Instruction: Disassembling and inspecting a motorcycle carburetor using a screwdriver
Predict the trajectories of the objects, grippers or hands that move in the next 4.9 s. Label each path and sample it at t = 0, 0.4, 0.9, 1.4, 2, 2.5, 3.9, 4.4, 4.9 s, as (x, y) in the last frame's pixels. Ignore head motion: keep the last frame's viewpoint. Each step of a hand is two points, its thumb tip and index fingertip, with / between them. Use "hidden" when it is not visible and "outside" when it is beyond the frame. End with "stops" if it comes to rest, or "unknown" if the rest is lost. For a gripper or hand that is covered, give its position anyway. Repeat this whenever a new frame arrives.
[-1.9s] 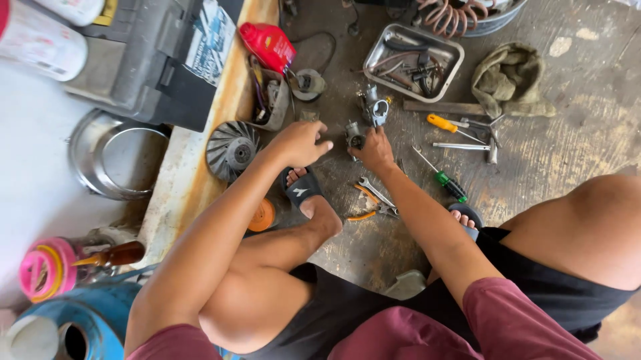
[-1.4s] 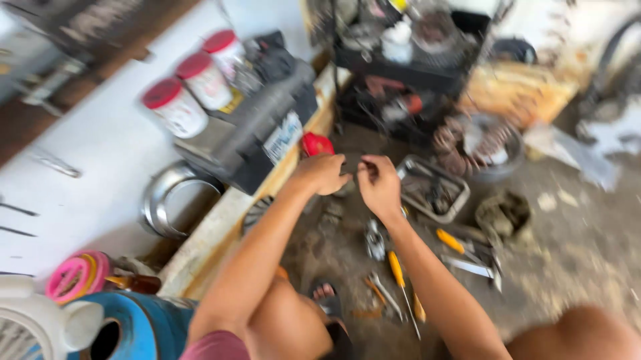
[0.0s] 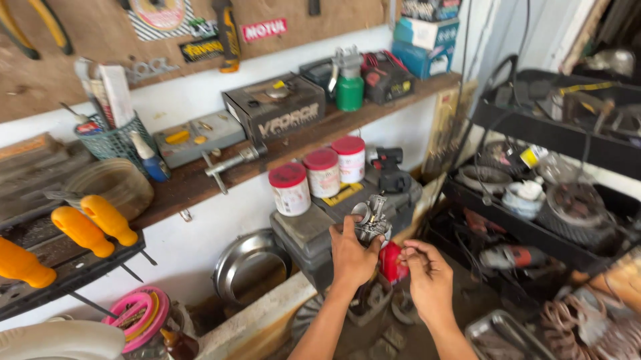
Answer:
large silver carburetor: (372, 222) (445, 282) (548, 344) outside outside outside outside outside outside
small metal screw: hidden (513, 329) outside outside outside outside outside outside hidden
left hand: (380, 241)/(361, 220) (438, 305)/(413, 268) outside/(499, 329) outside (461, 349)/outside (462, 352)/outside (461, 356)/outside (464, 356)/outside (462, 351)/outside
right hand: (410, 256)/(406, 244) (525, 336)/(521, 328) outside outside outside outside outside outside outside

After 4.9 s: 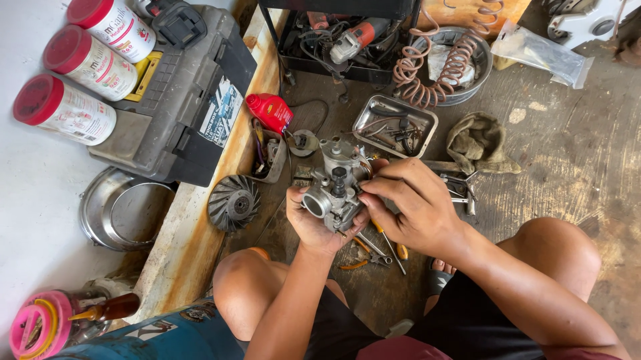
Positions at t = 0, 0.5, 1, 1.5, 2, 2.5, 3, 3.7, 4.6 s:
large silver carburetor: (337, 185) (338, 180) (337, 180) (346, 169) (350, 167) (348, 168) (346, 170) (342, 173) (344, 175)
left hand: (296, 186)/(353, 182) (302, 188)/(348, 180) (294, 185)/(350, 163) (309, 190)/(330, 135) (352, 197)/(335, 139) (344, 195)/(332, 145) (332, 202)/(330, 144) (332, 187)/(332, 152) (342, 195)/(332, 158)
right hand: (364, 191)/(361, 182) (367, 183)/(363, 177) (366, 179)/(363, 182) (376, 168)/(374, 167) (376, 163)/(374, 170) (378, 156)/(374, 164) (374, 166)/(373, 167) (363, 168)/(366, 168) (366, 169)/(367, 173)

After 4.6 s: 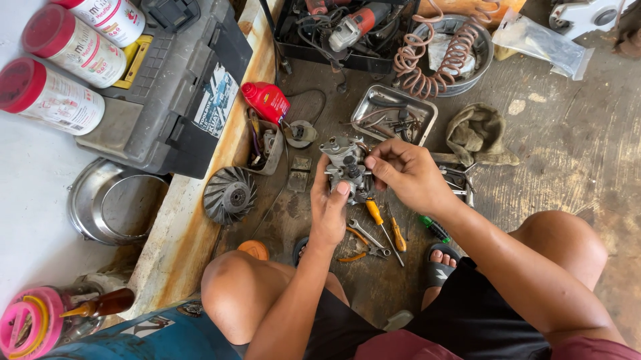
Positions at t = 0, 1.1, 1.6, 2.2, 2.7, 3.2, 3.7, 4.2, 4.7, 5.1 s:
left hand: (346, 190)/(336, 152) (367, 194)/(333, 136) (353, 214)/(325, 143) (354, 214)/(327, 143) (349, 212)/(330, 142) (350, 211)/(332, 142) (346, 208)/(333, 141) (320, 185)/(345, 162) stops
right hand: (371, 163)/(372, 167) (376, 163)/(374, 162) (373, 181)/(373, 177) (378, 185)/(375, 175) (370, 178)/(368, 171) (370, 177)/(365, 169) (372, 176)/(363, 168) (375, 169)/(366, 170) (378, 170)/(368, 167) (372, 172)/(368, 167)

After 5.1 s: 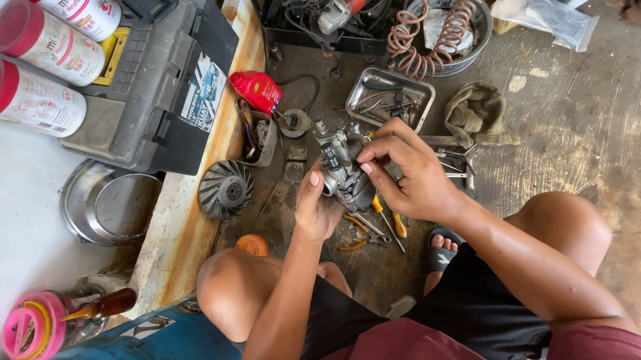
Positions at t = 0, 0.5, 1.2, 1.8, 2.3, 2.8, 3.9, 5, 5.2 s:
large silver carburetor: (343, 170) (345, 167) (341, 168) (341, 169) (338, 166) (334, 163) (309, 162) (301, 162) (301, 161)
worn orange flathead screwdriver: (398, 222) (398, 222) (398, 222) (398, 222) (398, 222) (398, 222) (379, 160) (367, 158) (366, 157)
left hand: (317, 177)/(341, 149) (325, 180)/(340, 145) (329, 186)/(334, 141) (332, 198)/(336, 143) (338, 199)/(326, 134) (336, 185)/(321, 136) (290, 181)/(294, 142) (287, 179)/(279, 139) (285, 179)/(277, 138)
right hand: (365, 163)/(360, 157) (371, 154)/(361, 163) (369, 159)/(364, 165) (367, 168)/(365, 166) (365, 166)/(365, 162) (365, 149)/(369, 161) (369, 166)/(371, 153) (379, 159)/(373, 155) (380, 161)/(373, 153)

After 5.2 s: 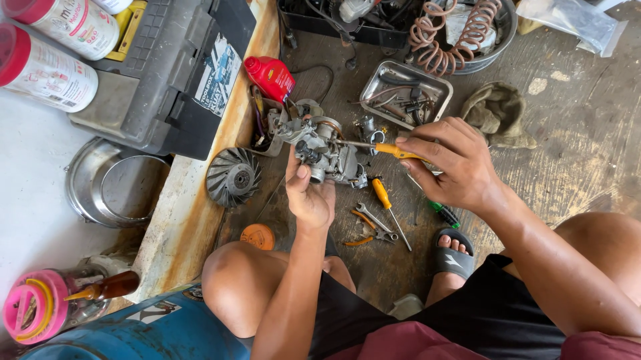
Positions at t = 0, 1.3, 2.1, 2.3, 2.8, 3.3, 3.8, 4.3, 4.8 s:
left hand: (304, 167)/(296, 124) (311, 174)/(296, 130) (310, 174)/(296, 128) (309, 173)/(296, 126) (308, 178)/(294, 132) (309, 176)/(295, 129) (346, 173)/(310, 132) (354, 165)/(307, 129) (350, 167)/(306, 129)
right hand: (406, 153)/(399, 144) (403, 167)/(398, 151) (402, 165)/(399, 155) (405, 161)/(400, 158) (403, 165)/(400, 160) (404, 167)/(403, 159) (406, 156)/(399, 151) (401, 162)/(396, 150) (403, 156)/(398, 154)

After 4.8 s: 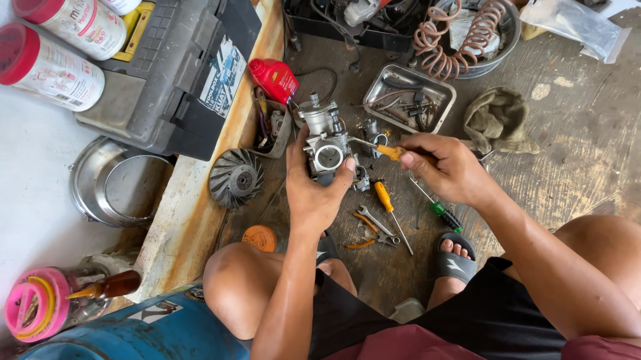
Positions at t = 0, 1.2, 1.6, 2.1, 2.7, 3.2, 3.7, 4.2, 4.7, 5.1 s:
large silver carburetor: (324, 140) (321, 143) (323, 145) (322, 145) (320, 153) (322, 157) (323, 163) (337, 187) (357, 185) (361, 182)
worn orange flathead screwdriver: (389, 151) (385, 152) (388, 155) (387, 158) (390, 163) (393, 170) (432, 131) (415, 157) (376, 150) (373, 150)
left hand: (353, 168)/(310, 129) (347, 172)/(305, 128) (350, 172)/(307, 129) (349, 173)/(307, 128) (341, 188)/(308, 139) (345, 191)/(316, 139) (287, 176)/(335, 130) (298, 183)/(365, 172) (325, 173)/(363, 165) (329, 172)/(371, 167)
right hand: (407, 157)/(401, 155) (408, 160)/(402, 156) (400, 172)/(403, 151) (399, 171)/(395, 160) (405, 179)/(405, 173) (407, 178)/(408, 183) (436, 152)/(429, 138) (394, 188)/(405, 127) (385, 185)/(393, 132) (393, 177)/(397, 137)

